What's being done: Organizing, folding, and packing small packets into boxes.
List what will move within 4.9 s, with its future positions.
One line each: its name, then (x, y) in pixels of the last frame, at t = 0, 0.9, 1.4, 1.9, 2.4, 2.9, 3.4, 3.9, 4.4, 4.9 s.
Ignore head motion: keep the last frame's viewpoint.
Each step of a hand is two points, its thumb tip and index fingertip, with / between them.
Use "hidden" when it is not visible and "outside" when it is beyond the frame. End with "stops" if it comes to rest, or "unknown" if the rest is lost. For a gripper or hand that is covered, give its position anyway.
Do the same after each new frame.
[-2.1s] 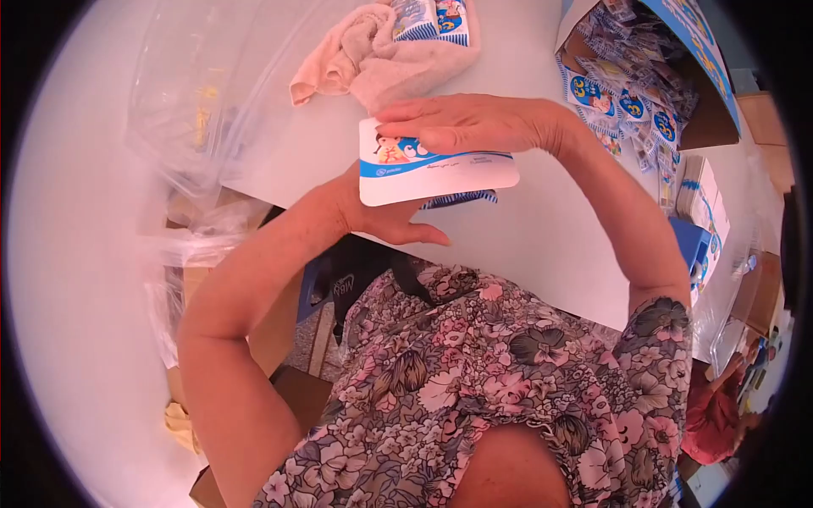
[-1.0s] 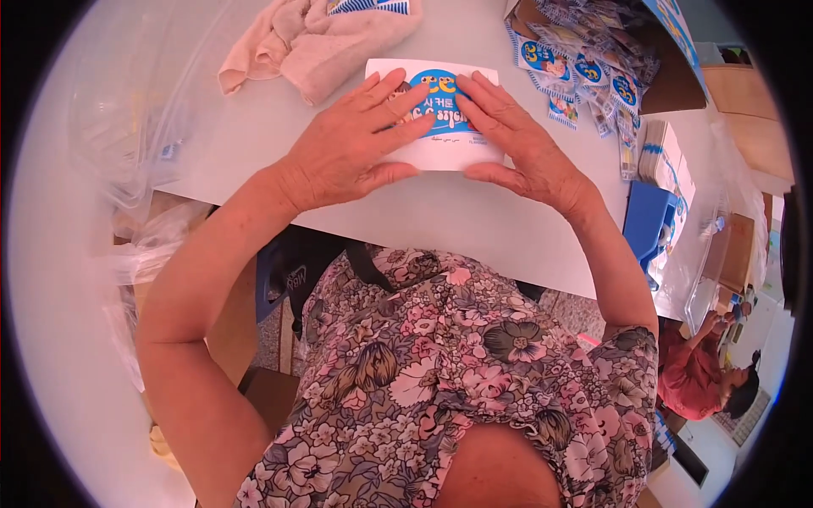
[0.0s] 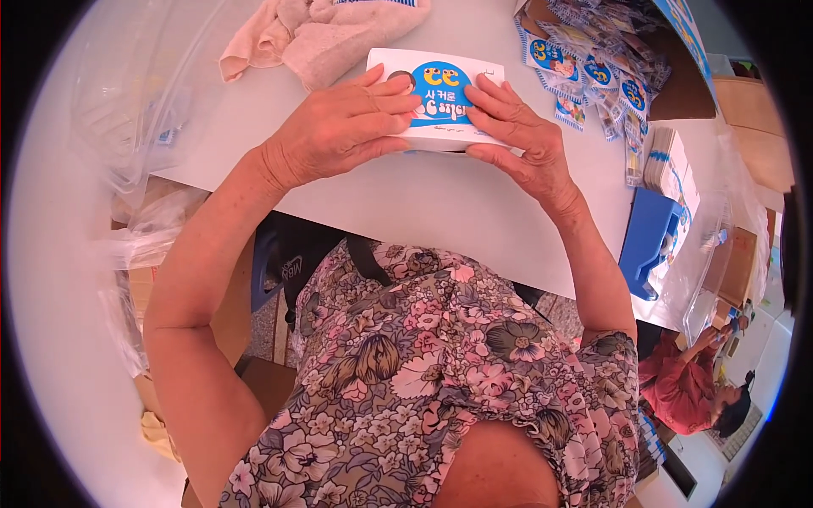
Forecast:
white and blue printed box: (436, 99) (447, 93) (439, 96) (442, 94) (432, 83) (458, 114) (485, 119) (512, 131) (478, 118) (480, 115)
left hand: (396, 145)/(398, 124) (410, 152)/(414, 126) (388, 136)/(382, 129) (394, 119)/(397, 99) (390, 125)/(414, 42) (417, 153)/(434, 72) (451, 156)/(471, 87) (465, 141)/(487, 94) (463, 147)/(502, 103) (467, 144)/(502, 99)

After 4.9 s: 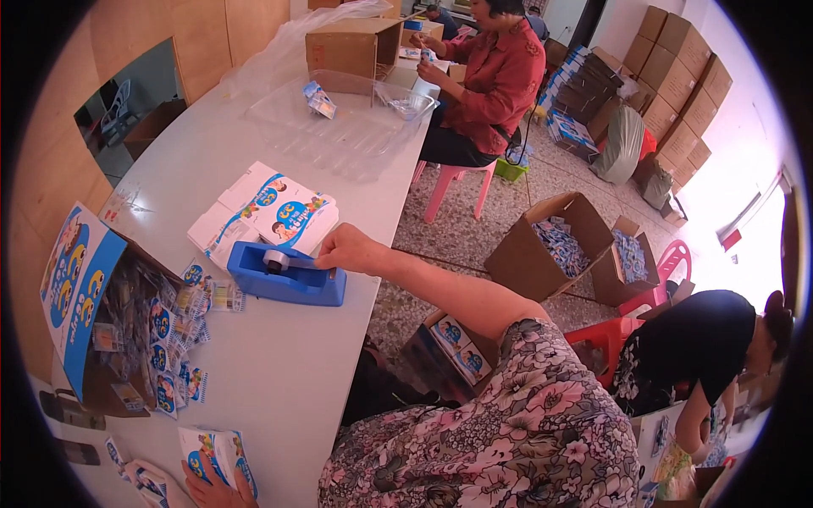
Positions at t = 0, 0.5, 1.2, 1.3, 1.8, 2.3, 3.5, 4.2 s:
white and blue printed box: (216, 464) (217, 464) (217, 463) (217, 462) (217, 463) (217, 462) (221, 461) (211, 444)
strip of clear tape: hidden (312, 257) (325, 268) (326, 267) (328, 267) (332, 266) (362, 274) (245, 453)
right hand: (317, 264)/(325, 268) (320, 254)/(329, 259) (330, 256)/(333, 263) (331, 256)/(335, 261) (334, 257)/(337, 263) (336, 256)/(337, 262) (358, 258)/(356, 266) (240, 449)/(249, 449)

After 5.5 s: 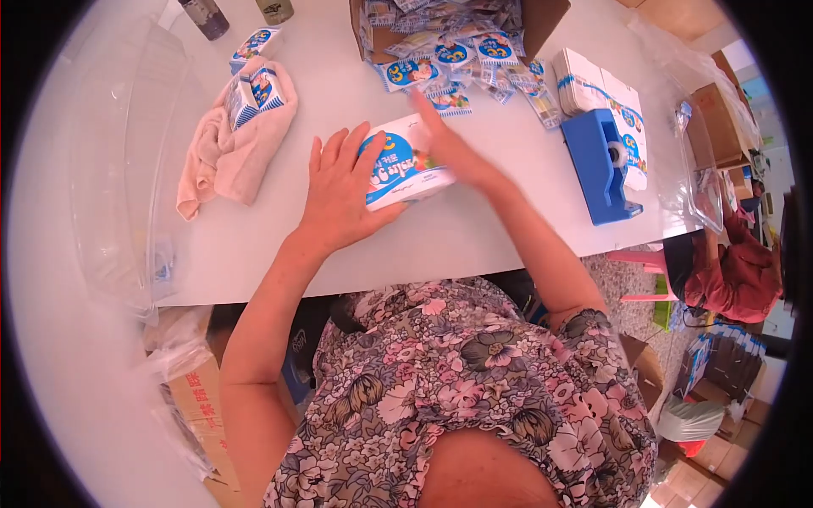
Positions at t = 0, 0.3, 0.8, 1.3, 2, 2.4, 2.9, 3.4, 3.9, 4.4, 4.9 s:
white and blue printed box: (400, 160) (390, 161) (378, 201) (631, 315) (514, 308) hidden hidden hidden hidden hidden hidden
white and blue printed box: (610, 104) (610, 104) (610, 104) (610, 104) (610, 104) (610, 104) (610, 104) (610, 119) (619, 54) (417, 140) (371, 164)
left hand: (393, 207)/(380, 138) (387, 204)/(388, 153) (351, 204)/(340, 147) (555, 293)/(580, 245) (540, 288)/(567, 278) (542, 298)/(566, 285) (552, 261)/(573, 252) (557, 261)/(570, 242) (573, 168)/(534, 38) (402, 236)/(318, 123) (381, 227)/(303, 148)
right hand: (440, 95)/(436, 71) (370, 174)/(371, 119) (388, 250)/(374, 153) (625, 323)/(642, 302) (502, 301)/(526, 313) (520, 317)/(526, 316) (624, 137)/(636, 109) (625, 107)/(628, 83) (665, 149)/(673, 118) (436, 225)/(432, 214) (384, 174)/(384, 170)

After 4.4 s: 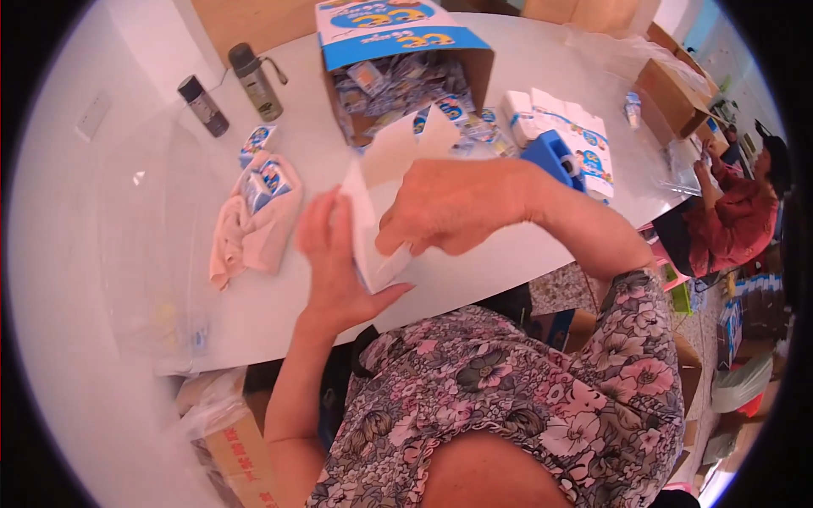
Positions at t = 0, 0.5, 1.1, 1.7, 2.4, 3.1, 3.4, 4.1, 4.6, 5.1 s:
white and blue printed box: (394, 197) (371, 229) (361, 231) (362, 241) (373, 246) (287, 251) (296, 249) stops
small packet with yellow contents: hidden hidden hidden hidden hidden (378, 149) (408, 197) (415, 190) (399, 193) hidden
small packet with yellow contents: hidden hidden hidden hidden hidden hidden (435, 209) (436, 205) (464, 174) (434, 276)
small blue and white packet: hidden hidden hidden hidden hidden (387, 186) (429, 234) (426, 245) stops
small packet with orange contents: hidden hidden hidden hidden hidden (417, 136) (453, 174) hidden hidden (487, 173)
small blue and white packet: hidden hidden hidden hidden hidden (455, 142) (492, 178) (514, 183) stops
left hand: (402, 278)/(325, 197) (387, 281)/(313, 224) (382, 278)/(312, 231) (344, 257)/(323, 219) (363, 239)/(335, 203) (328, 298)/(331, 280) (368, 293)/(364, 272) (426, 225)/(409, 200) (397, 209)/(388, 199) (428, 293)/(421, 275)
right hand: (418, 252)/(413, 243) (380, 233)/(379, 231) (386, 276)/(365, 250) (388, 220)/(376, 197) (388, 224)/(377, 199) (413, 181)/(402, 162) (459, 219)/(445, 198) (450, 197)/(454, 186) (468, 183)/(467, 174) (453, 272)/(440, 254)

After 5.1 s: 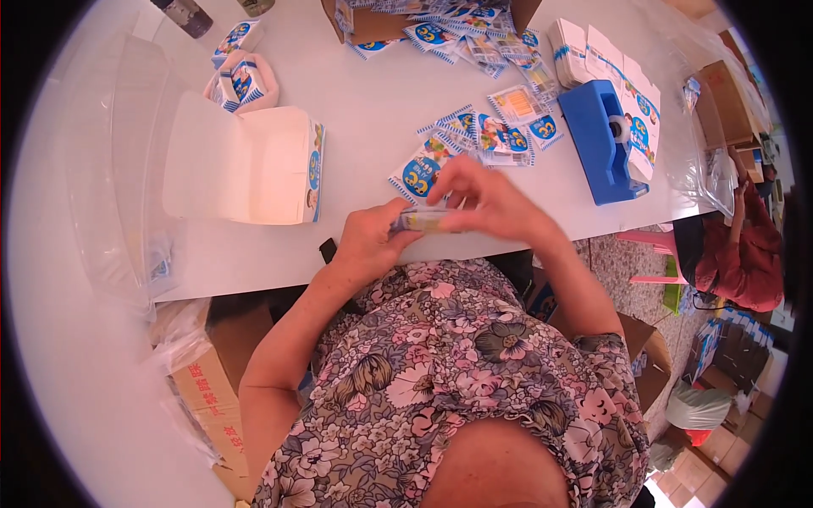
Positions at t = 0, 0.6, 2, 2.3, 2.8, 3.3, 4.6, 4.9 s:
stack of small packets: (422, 221) (436, 236) (409, 215) (399, 213) (421, 229) (434, 233) (438, 231) (449, 213)
small blue and white packet: (422, 173) (438, 229) hidden hidden hidden hidden hidden hidden
small packet with pink contents: hidden (434, 164) (434, 164) (434, 164) (434, 164) (408, 161) hidden hidden
small packet with yellow contents: (503, 136) (503, 136) (503, 136) (503, 136) (503, 136) (503, 136) hidden (524, 130)
left hand: (415, 237)/(410, 213) (409, 234)/(411, 221) (410, 224)/(403, 206) (398, 219)/(393, 202) (410, 234)/(412, 217) (420, 242)/(425, 220) (421, 239)/(420, 212) (441, 229)/(436, 187)
right hand: (450, 219)/(438, 194) (455, 207)/(450, 193) (427, 229)/(426, 200) (444, 186)/(438, 170) (473, 181)/(469, 164) (433, 157)/(402, 145) (496, 177)/(481, 160) (530, 142)/(525, 126)

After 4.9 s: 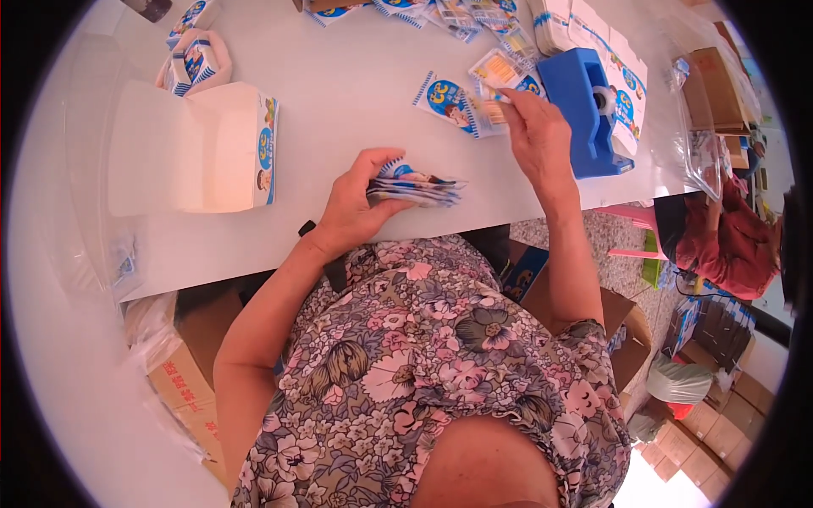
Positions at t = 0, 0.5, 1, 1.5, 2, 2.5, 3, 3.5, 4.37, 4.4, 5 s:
stack of small packets: (415, 187) (417, 197) (416, 198) (417, 197) (419, 203) (423, 199) (437, 191) (436, 191) (437, 196) (436, 202) (409, 183)
small packet with yellow contents: (498, 97) (452, 128) (448, 135) (445, 138) (423, 191) hidden hidden hidden hidden hidden hidden
small blue and white packet: (441, 97) (441, 97) (441, 97) (441, 97) (439, 96) (437, 178) hidden hidden hidden hidden hidden
small packet with orange contents: (497, 70) (497, 70) (497, 70) (497, 70) (497, 70) (497, 70) (491, 70) (431, 161) hidden hidden hidden
small blue and white packet: (530, 86) (530, 86) (530, 86) (530, 86) (530, 86) (530, 86) (530, 86) (530, 86) (440, 166) (433, 172) hidden
left hand: (408, 204)/(400, 159) (412, 212)/(409, 173) (412, 212)/(409, 171) (411, 212)/(406, 166) (410, 217)/(411, 181) (413, 222)/(412, 176) (425, 216)/(423, 167) (421, 214)/(429, 173) (427, 213)/(426, 171) (426, 215)/(426, 175) (417, 201)/(400, 135)
right hand: (504, 109)/(499, 92) (469, 134)/(463, 117) (464, 141)/(459, 122) (463, 146)/(458, 128) (454, 113)/(454, 99) (507, 134)/(497, 115) (475, 68)/(505, 68) (477, 121)/(479, 113) (455, 173)/(453, 162) (460, 169)/(455, 152) (430, 191)/(425, 113)

